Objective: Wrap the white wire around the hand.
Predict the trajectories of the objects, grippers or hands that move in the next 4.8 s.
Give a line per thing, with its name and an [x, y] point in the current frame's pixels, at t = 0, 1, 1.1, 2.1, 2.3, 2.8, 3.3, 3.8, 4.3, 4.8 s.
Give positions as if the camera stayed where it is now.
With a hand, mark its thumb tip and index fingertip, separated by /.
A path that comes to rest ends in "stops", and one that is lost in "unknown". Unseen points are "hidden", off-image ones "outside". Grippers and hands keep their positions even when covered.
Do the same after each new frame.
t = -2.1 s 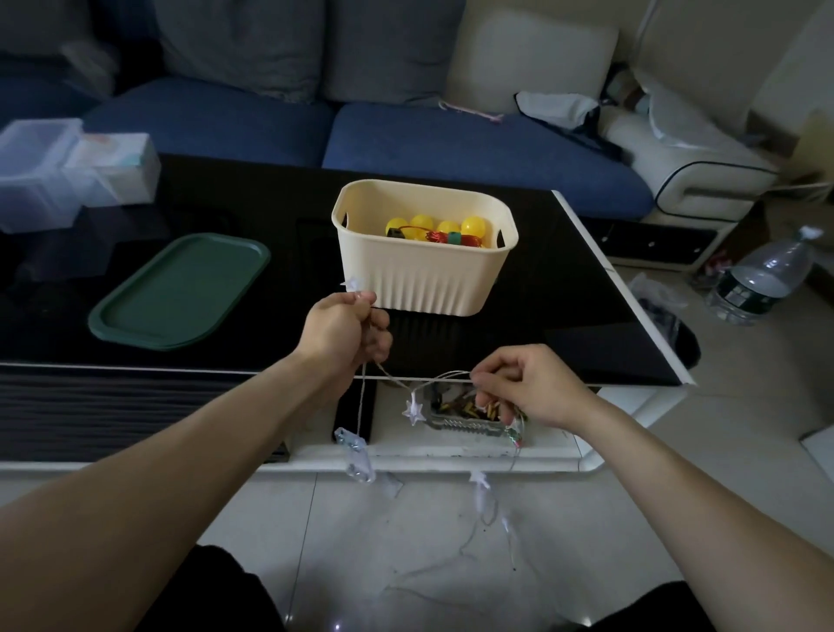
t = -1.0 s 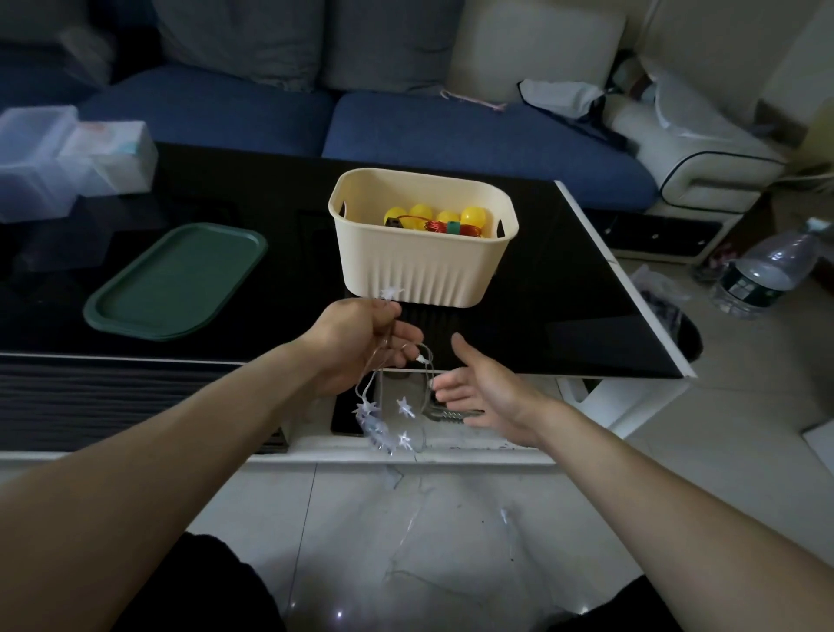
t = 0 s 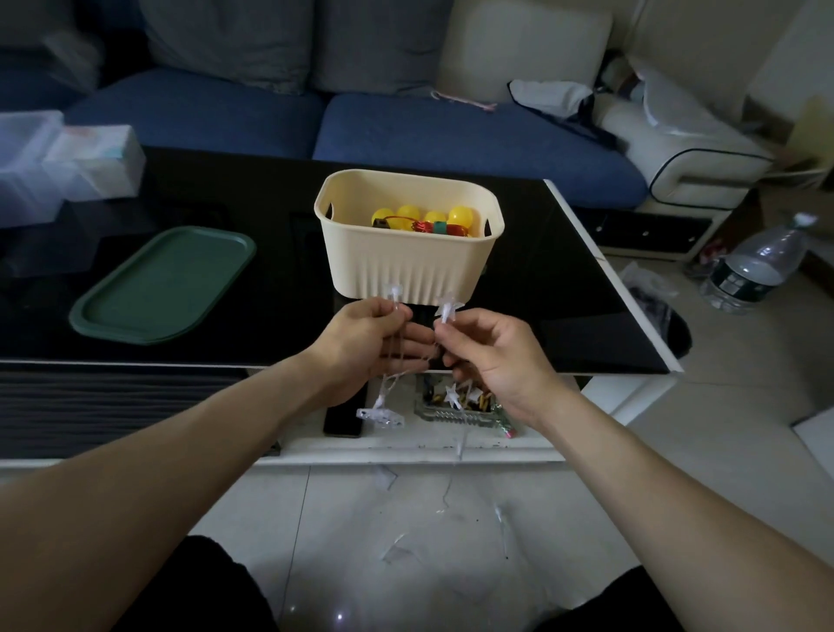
white star string lights: [397, 371] [410, 379] [404, 379] [369, 367] [350, 364] [358, 362] [379, 379] [395, 403] [384, 376] [386, 370]
left hand: [405, 312]/[416, 323] [419, 322]/[434, 339] [412, 316]/[428, 329] [345, 279]/[359, 282] [316, 275]/[335, 276] [333, 277]/[343, 278] [382, 289]/[397, 306] [422, 346]/[422, 362] [401, 303]/[406, 317] [378, 291]/[391, 303]
right hand: [438, 332]/[435, 331] [429, 325]/[432, 319] [426, 326]/[419, 312] [430, 391]/[432, 378] [452, 361]/[465, 402] [437, 363]/[444, 376] [408, 397]/[409, 393] [407, 399]/[439, 375] [428, 345]/[423, 368] [445, 312]/[436, 315]

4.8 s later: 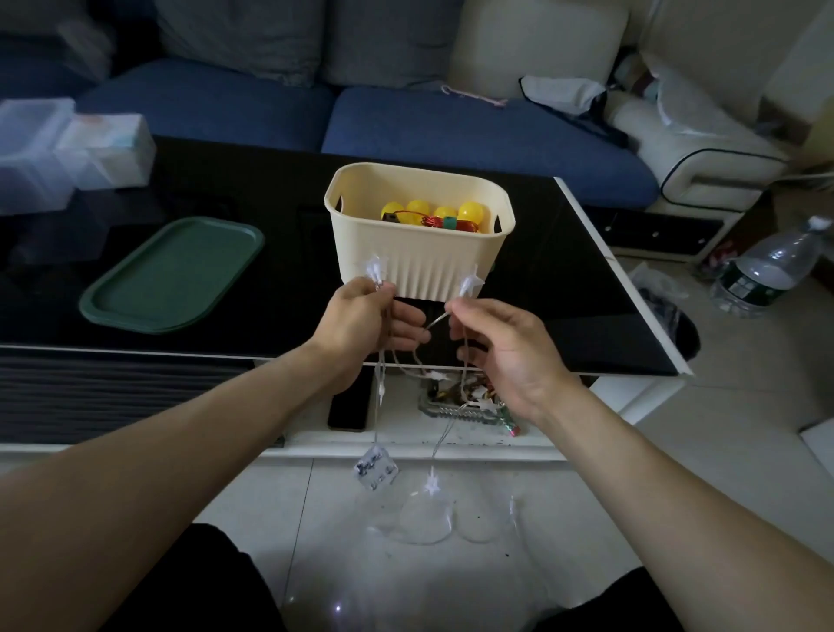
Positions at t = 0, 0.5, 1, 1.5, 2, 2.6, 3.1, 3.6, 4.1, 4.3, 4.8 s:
white star string lights: [394, 365] [411, 381] [396, 390] [401, 371] [372, 376] [392, 368] [405, 400] [393, 388] [406, 379] [398, 377] [410, 364]
left hand: [387, 286]/[400, 298] [429, 315]/[435, 329] [420, 319]/[437, 341] [388, 294]/[399, 302] [354, 292]/[359, 289] [374, 280]/[386, 290] [425, 339]/[439, 355] [415, 310]/[421, 330] [415, 298]/[421, 323] [413, 296]/[421, 320] [414, 297]/[432, 315]
right hand: [455, 308]/[445, 311] [434, 320]/[439, 321] [430, 319]/[441, 335] [438, 323]/[407, 371] [439, 372]/[422, 383] [472, 337]/[463, 366] [431, 372]/[452, 359] [454, 318]/[445, 362] [429, 345]/[424, 329] [412, 374]/[412, 377] [495, 278]/[486, 307]

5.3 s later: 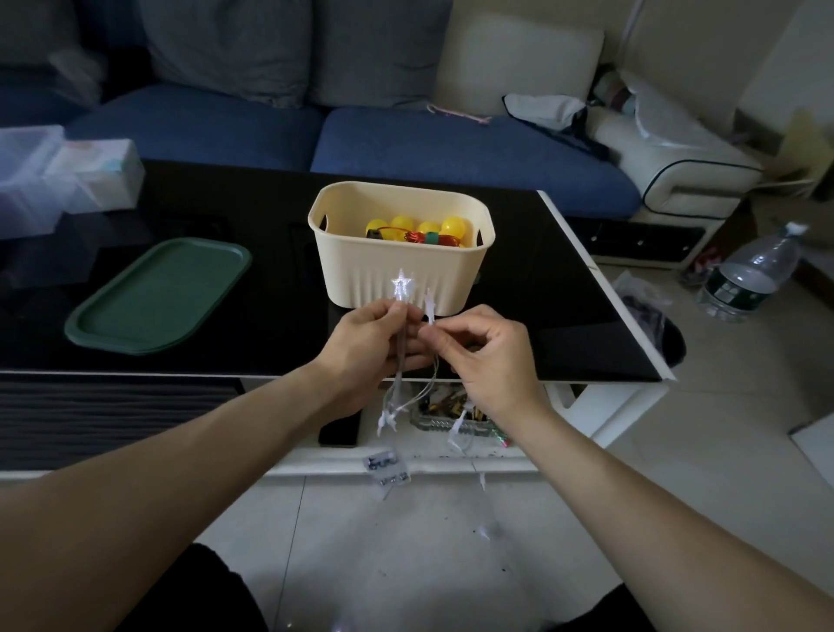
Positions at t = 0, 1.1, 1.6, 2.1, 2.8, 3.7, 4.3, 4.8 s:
white star string lights: [399, 378] [381, 379] [362, 376] [371, 378] [367, 436] [397, 419] [378, 408] [385, 411]
left hand: [402, 306]/[421, 320] [381, 290]/[398, 311] [346, 285]/[358, 294] [348, 290]/[364, 299] [400, 372]/[407, 389] [418, 352]/[432, 373] [410, 341]/[416, 363] [425, 328]/[430, 355]
right hand: [423, 332]/[426, 325] [401, 378]/[425, 396] [428, 404]/[460, 416] [477, 378]/[482, 380] [400, 391]/[419, 375] [434, 357]/[433, 350] [431, 335]/[430, 352] [431, 333]/[434, 334]

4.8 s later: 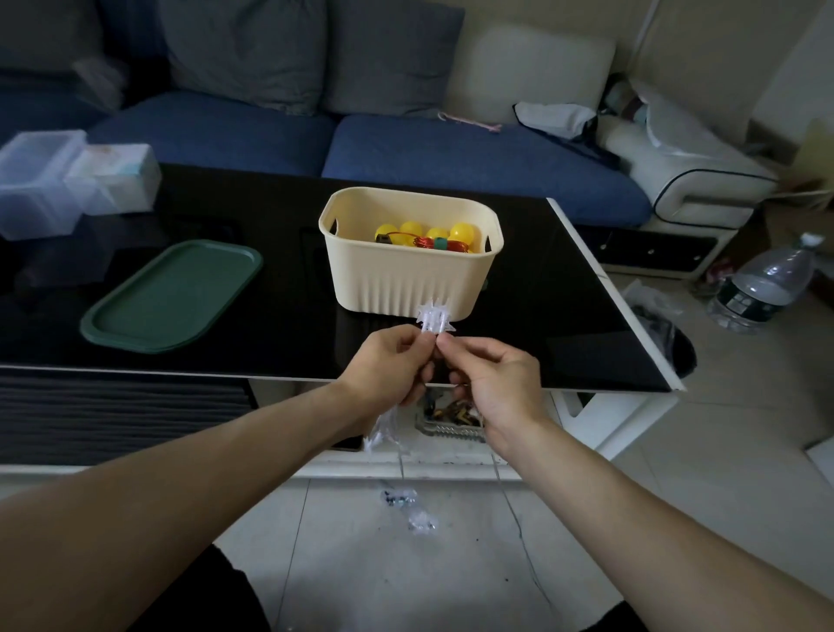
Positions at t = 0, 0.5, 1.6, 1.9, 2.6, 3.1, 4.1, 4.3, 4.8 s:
white star string lights: [391, 414] [373, 403] [362, 388] [376, 389] [360, 386] [395, 388] [406, 416] [398, 417] [411, 416]
left hand: [432, 332]/[437, 360] [400, 327]/[405, 359] [353, 316]/[358, 314] [375, 294]/[388, 310] [352, 295]/[360, 310] [398, 305]/[410, 327] [438, 335]/[440, 362] [436, 333]/[440, 357] [440, 340]/[449, 378]
right hand: [438, 338]/[441, 339] [410, 389]/[406, 321] [480, 397]/[486, 397] [469, 394]/[466, 405] [509, 432]/[516, 441] [473, 392]/[477, 398] [454, 398]/[461, 388] [472, 385]/[458, 397] [445, 356]/[446, 366]

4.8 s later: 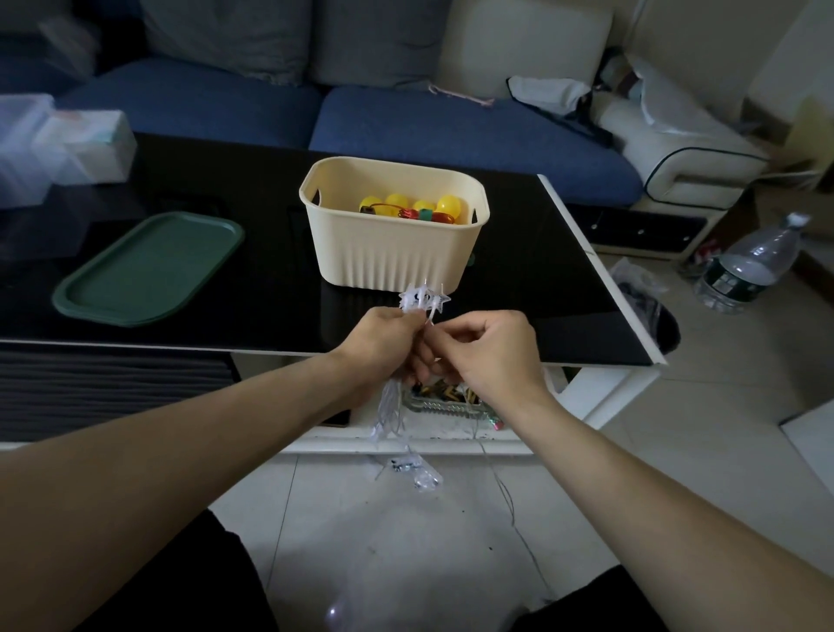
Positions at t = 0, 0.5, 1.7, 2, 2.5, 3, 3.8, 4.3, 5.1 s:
white star string lights: [392, 387] [362, 390] [343, 355] [342, 357] [331, 350] [339, 341] [382, 375] [373, 376] [391, 341]
left hand: [422, 311]/[430, 349] [389, 313]/[407, 332] [325, 257]/[339, 270] [330, 266]/[345, 279] [311, 263]/[327, 274] [321, 250]/[336, 268] [396, 286]/[412, 323] [389, 285]/[397, 330] [358, 260]/[379, 276]
right hand: [426, 327]/[427, 337] [392, 394]/[386, 323] [442, 415]/[472, 425] [475, 375]/[478, 370] [496, 322]/[518, 321] [483, 321]/[471, 339] [418, 298]/[414, 298] [408, 305]/[396, 284] [423, 348]/[418, 340]

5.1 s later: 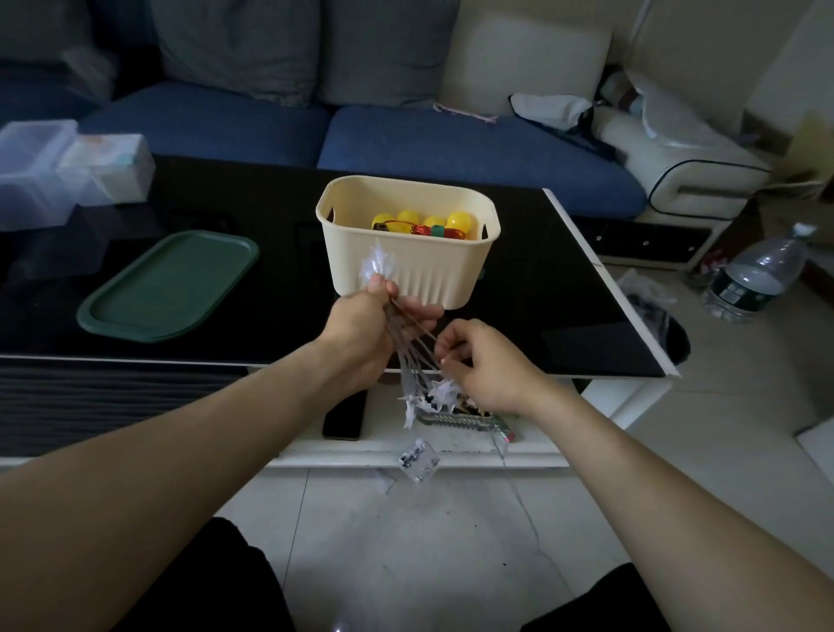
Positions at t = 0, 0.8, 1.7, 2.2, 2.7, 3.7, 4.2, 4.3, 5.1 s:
white star string lights: [408, 354] [373, 353] [408, 395] [390, 384] [419, 390] [473, 363] [429, 380] [421, 373] [452, 381]
left hand: [376, 276]/[396, 291] [354, 268]/[369, 280] [425, 323]/[445, 345] [398, 306]/[408, 320] [442, 311]/[454, 333] [464, 263]/[494, 290] [420, 278]/[429, 295] [411, 269]/[415, 288] [449, 276]/[464, 299]
right hand: [439, 361]/[435, 354] [460, 376]/[463, 383] [432, 357]/[447, 355] [433, 428]/[429, 391] [483, 338]/[467, 348] [514, 361]/[520, 349] [521, 413]/[566, 446] [551, 411]/[595, 441] [625, 400]/[635, 434]

